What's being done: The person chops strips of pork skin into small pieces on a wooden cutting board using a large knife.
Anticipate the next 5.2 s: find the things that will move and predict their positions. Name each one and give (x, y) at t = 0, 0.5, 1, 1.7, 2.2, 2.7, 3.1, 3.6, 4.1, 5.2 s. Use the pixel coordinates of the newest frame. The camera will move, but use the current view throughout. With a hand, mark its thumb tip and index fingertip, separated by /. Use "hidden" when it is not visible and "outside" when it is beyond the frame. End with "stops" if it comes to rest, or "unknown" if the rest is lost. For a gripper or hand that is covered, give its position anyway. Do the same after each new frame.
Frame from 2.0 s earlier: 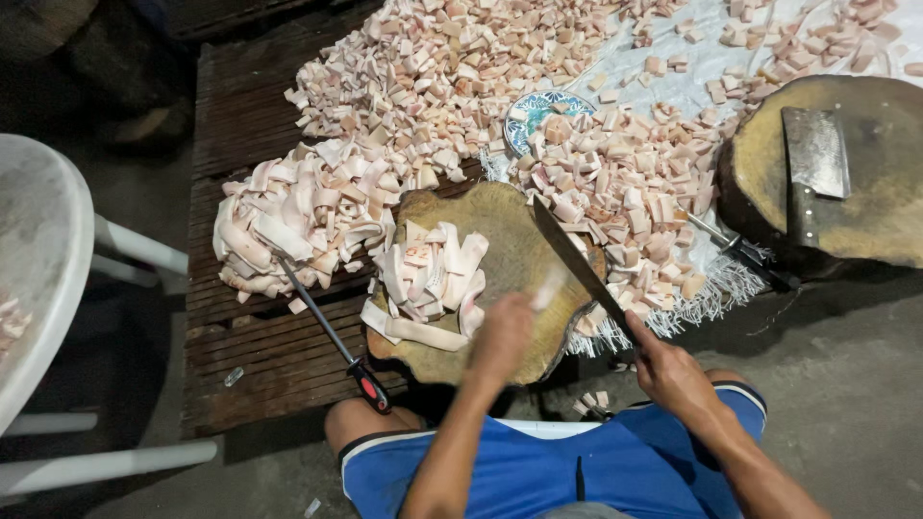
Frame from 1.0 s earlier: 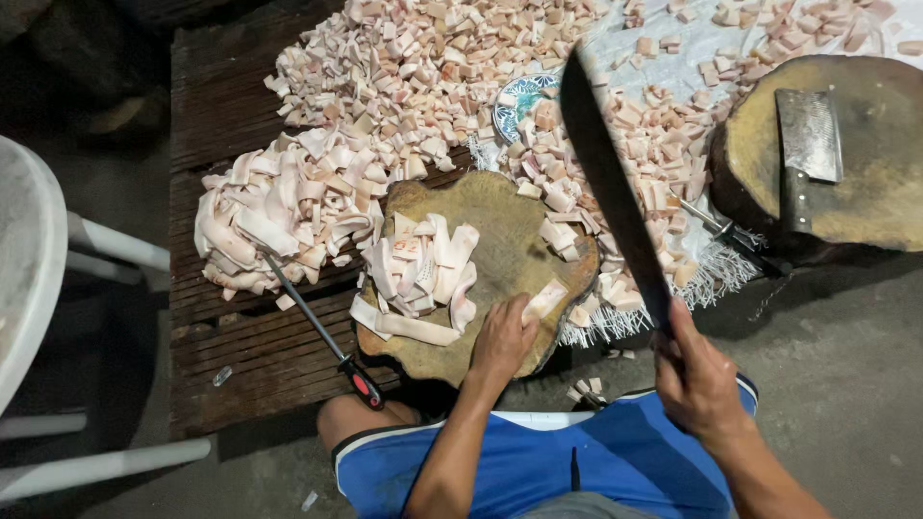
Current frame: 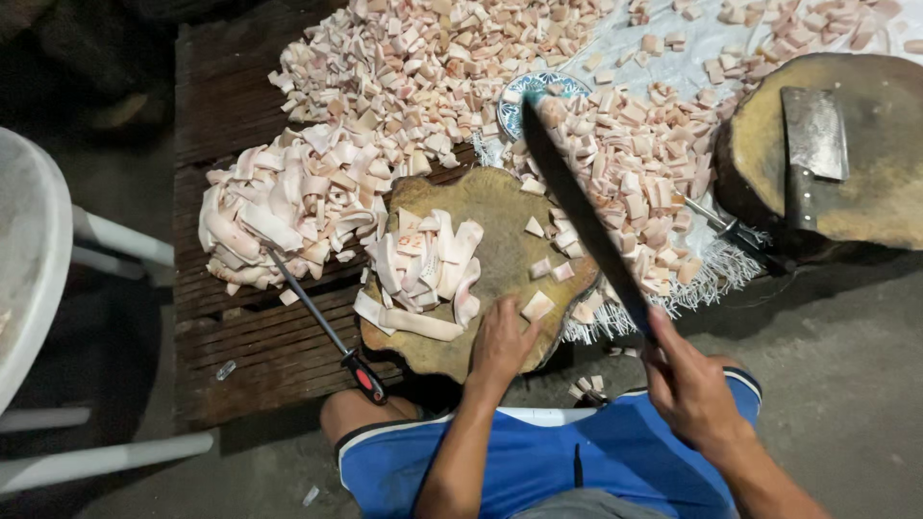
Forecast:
large dark machete knife: (598, 242) (572, 289) (588, 255) (607, 270) (594, 294) (596, 297) (612, 232) (589, 262) (572, 291) (605, 275)
pork skin strip: (420, 324) (420, 324) (430, 331) (555, 308) (539, 319) (539, 315) (535, 312) (531, 316) (533, 320) hidden
pork skin strip: (466, 296) (466, 296) (466, 296) (466, 296) (466, 296) (466, 296) (466, 296) (466, 296) (466, 296) (531, 317)
left hand: (537, 324)/(516, 300) (491, 334)/(486, 312) (401, 333)/(409, 317) (528, 332)/(537, 313) (521, 348)/(512, 320) (529, 337)/(517, 313) (531, 330)/(520, 307) (531, 337)/(513, 312) (496, 332)/(472, 313) (502, 328)/(498, 323)
right hand: (653, 366)/(661, 317) (637, 381)/(629, 327) (647, 330)/(633, 282) (651, 356)/(650, 310) (643, 382)/(628, 336) (637, 381)/(627, 334) (664, 361)/(675, 316) (650, 386)/(654, 334) (644, 396)/(636, 340) (651, 347)/(646, 302)

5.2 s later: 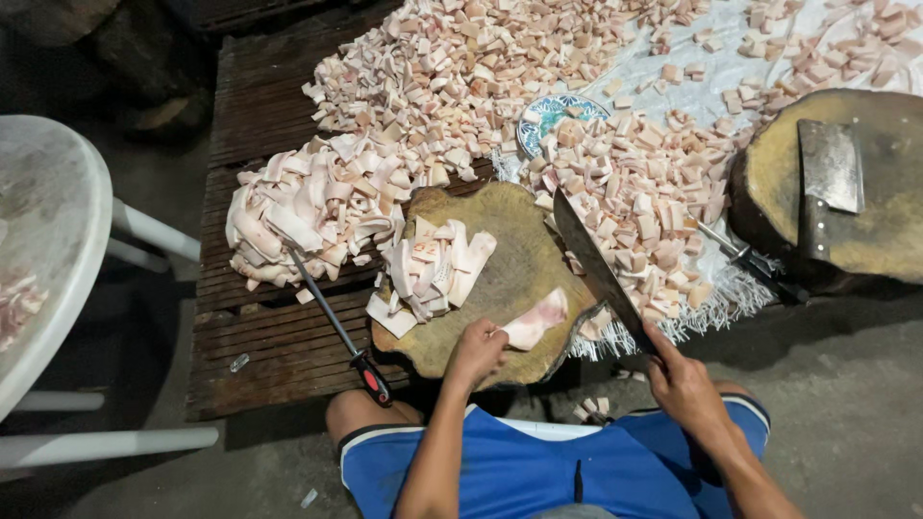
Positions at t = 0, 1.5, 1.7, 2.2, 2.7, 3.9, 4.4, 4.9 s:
large dark machete knife: (610, 288) (573, 286) (619, 240) (598, 270) (574, 280) (565, 282) (548, 314) (539, 336)
left hand: (506, 334)/(503, 330) (520, 349)/(525, 318) (522, 350)/(525, 317) (521, 348)/(522, 326) (515, 348)/(513, 326) (508, 345)/(506, 338) stops
right hand: (651, 362)/(649, 317) (629, 383)/(618, 327) (656, 375)/(671, 333) (646, 377)/(649, 324) (640, 386)/(630, 329) (632, 385)/(618, 329) (627, 407)/(600, 346) (625, 414)/(591, 357)

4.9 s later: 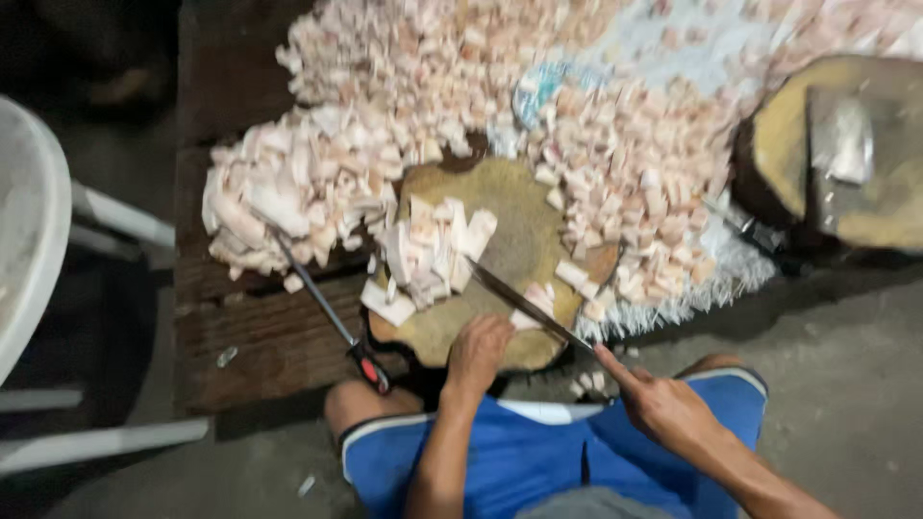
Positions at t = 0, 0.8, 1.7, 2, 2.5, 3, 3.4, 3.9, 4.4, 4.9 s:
large dark machete knife: (545, 319) (618, 207) (605, 264) (598, 275) (586, 280) (598, 277) (569, 290) (578, 290) (594, 275) (594, 265)
pork skin strip: (473, 244) (479, 239) (550, 277) (558, 295) (552, 299) (544, 321) (548, 311) stops
pork skin strip: hidden hidden (462, 221) (462, 221) (462, 221) (464, 239) (466, 268) stops
left hand: (510, 327)/(510, 322) (491, 292)/(487, 264) (542, 296)/(543, 276) (547, 313)/(532, 279) (542, 300)/(526, 283) (509, 309)/(465, 267) (529, 349)/(517, 324) (533, 343)/(517, 317) (539, 331)/(523, 309) (543, 327)/(523, 300)
right hand: (633, 395)/(599, 339) (676, 280)/(657, 231) (641, 347)/(645, 306) (639, 361)/(641, 315) (632, 369)/(631, 319) (648, 375)/(649, 322) (639, 383)/(619, 321) (632, 376)/(620, 323) (644, 376)/(635, 323) (645, 377)/(646, 329)

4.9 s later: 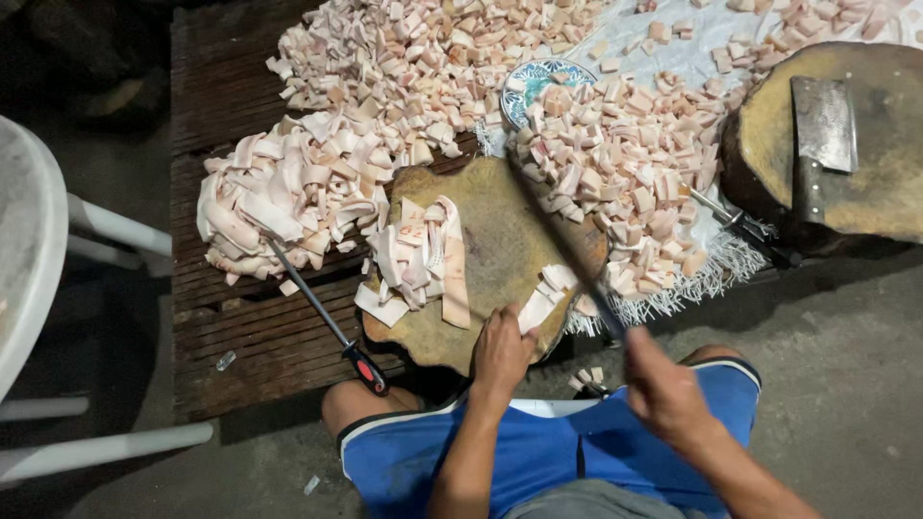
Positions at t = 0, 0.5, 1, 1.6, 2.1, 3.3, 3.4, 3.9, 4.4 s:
large dark machete knife: (577, 267) (563, 283) (551, 333) (584, 250) (584, 270) (573, 267) (593, 240) (579, 259) (565, 265)
pork skin strip: (537, 308) (529, 322) (526, 327) hidden hidden hidden hidden hidden hidden
pork skin strip: (454, 274) (454, 274) (455, 275) (490, 281) (537, 301) (527, 309) (528, 309) (524, 314) (521, 314)
left hand: (533, 330)/(513, 304) (531, 344)/(508, 317) (470, 321)/(445, 304) (490, 293)/(491, 274) (512, 337)/(524, 312) (494, 336)/(509, 320) stops
right hand: (632, 376)/(629, 328) (625, 396)/(617, 338) (639, 427)/(616, 367) (636, 327)/(628, 279) (639, 350)/(634, 304) (645, 368)/(630, 310) (663, 361)/(659, 313) (650, 366)/(637, 309) (643, 371)/(629, 317)

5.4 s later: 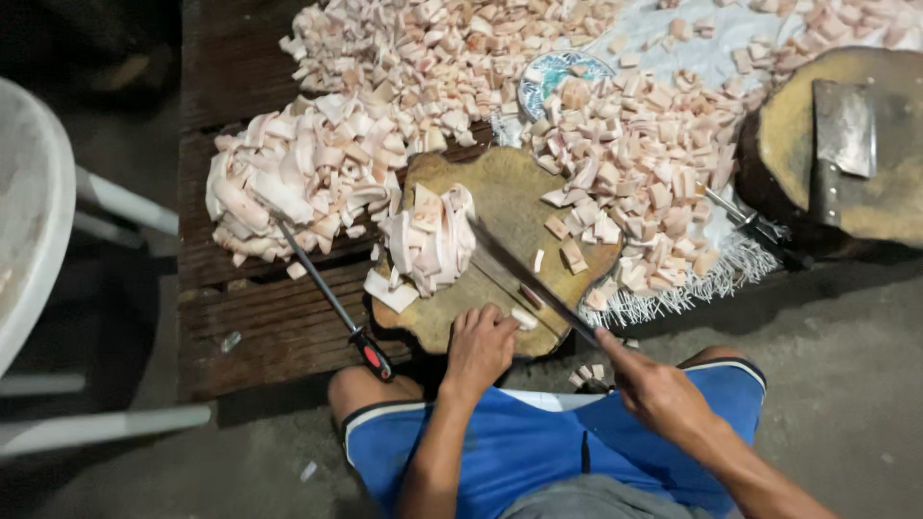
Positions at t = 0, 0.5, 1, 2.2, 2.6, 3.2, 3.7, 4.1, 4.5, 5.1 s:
large dark machete knife: (545, 294) (568, 314) (595, 242) (571, 290) (621, 229) (598, 245) (599, 233) (566, 263) (545, 292) (584, 256)
pork skin strip: hidden (405, 254) (416, 247) (541, 307) (538, 305) (538, 305) (536, 303) (529, 312) (524, 314) hidden
left hand: (511, 338)/(515, 328) (438, 290)/(419, 274) (424, 260)/(421, 260) (501, 344)/(512, 329) (505, 340)/(517, 325) (510, 332)/(521, 321) (514, 331)/(524, 320) (513, 332)/(522, 323) (511, 334)/(517, 326) (449, 260)/(427, 243)
right hand: (626, 390)/(603, 331) (659, 402)/(628, 342) (653, 319)/(642, 270) (640, 374)/(625, 323) (656, 363)/(660, 313) (643, 366)/(646, 315) (650, 361)/(653, 312) (645, 373)/(633, 316) (625, 386)/(603, 328) (650, 332)/(631, 282)

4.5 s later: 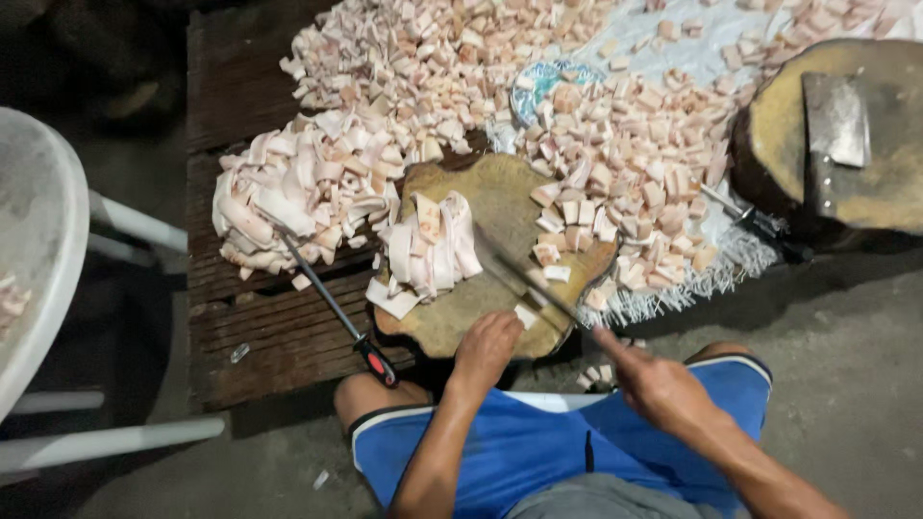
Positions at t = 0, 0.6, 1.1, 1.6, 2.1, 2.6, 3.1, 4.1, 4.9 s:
large dark machete knife: (545, 293) (584, 255) (580, 242) (604, 277) (604, 272) (596, 252) (599, 236) (575, 253) (564, 318)
pork skin strip: (427, 219) (427, 219) (437, 213) (555, 309) (551, 315) (549, 310) (539, 316) (537, 317) hidden
left hand: (512, 334)/(519, 327) (449, 263)/(427, 247) (458, 222)/(445, 221) (527, 338)/(528, 323) (525, 354)/(524, 331) (533, 342)/(530, 326) (512, 350)/(521, 333) (523, 341)/(524, 330) (453, 289)/(447, 272)
right hand: (628, 384)/(603, 327) (652, 330)/(631, 281) (640, 310)/(627, 263) (656, 360)/(654, 312) (651, 368)/(645, 317) (653, 372)/(649, 319) (653, 369)/(651, 316) (648, 379)/(642, 326) (653, 400)/(628, 347)

